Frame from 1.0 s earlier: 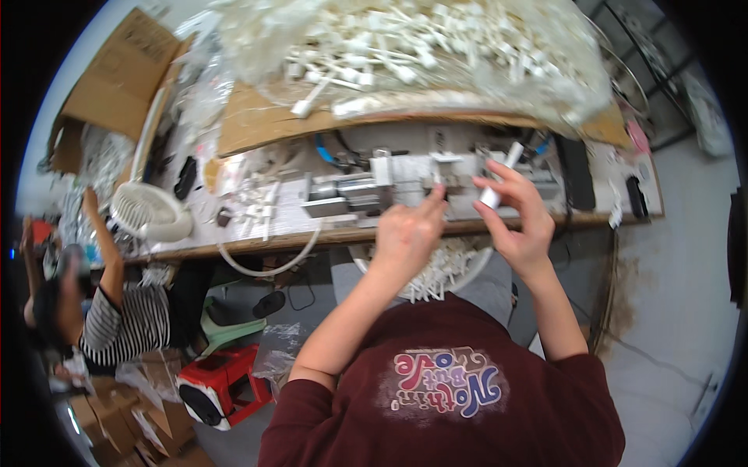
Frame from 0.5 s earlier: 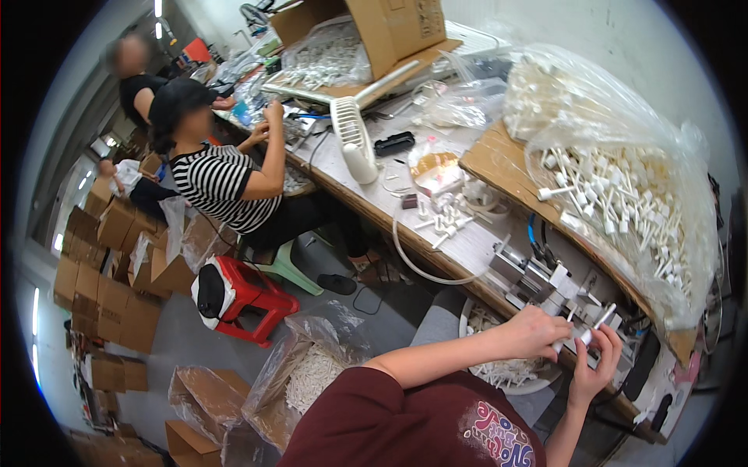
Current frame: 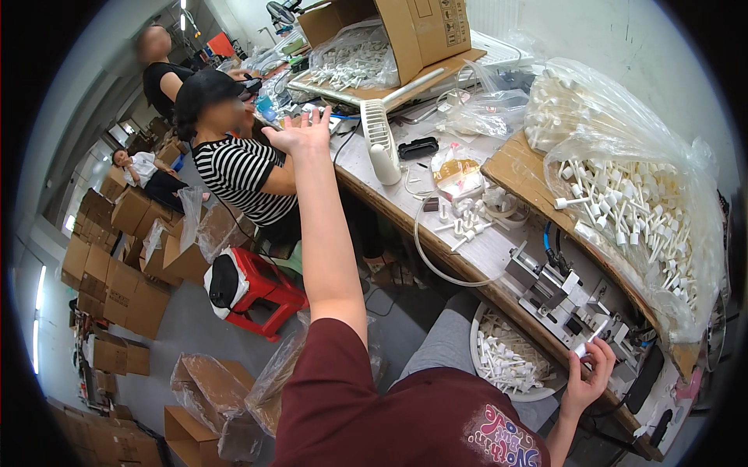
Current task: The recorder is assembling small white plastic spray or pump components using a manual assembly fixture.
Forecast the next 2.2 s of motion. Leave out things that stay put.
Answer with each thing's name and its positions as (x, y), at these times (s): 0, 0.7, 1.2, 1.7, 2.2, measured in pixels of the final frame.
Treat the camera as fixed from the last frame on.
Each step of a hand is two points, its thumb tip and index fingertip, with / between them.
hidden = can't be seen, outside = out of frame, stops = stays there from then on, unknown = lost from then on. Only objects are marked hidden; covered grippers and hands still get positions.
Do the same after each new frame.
white plastic pump component: (590, 339) (585, 340) (559, 347) (558, 350) (560, 361)
small yellow jelly cup: hidden hidden (612, 211) (612, 211) (654, 280)
left hand: (258, 128)/(287, 119) (229, 104)/(271, 108) (494, 119)/(480, 118) (649, 280)/(657, 258) (648, 296)/(650, 269)
right hand: (573, 354)/(587, 347) (568, 357)/(582, 349) (537, 365)/(553, 357) (537, 365)/(554, 358) (539, 374)/(555, 368)

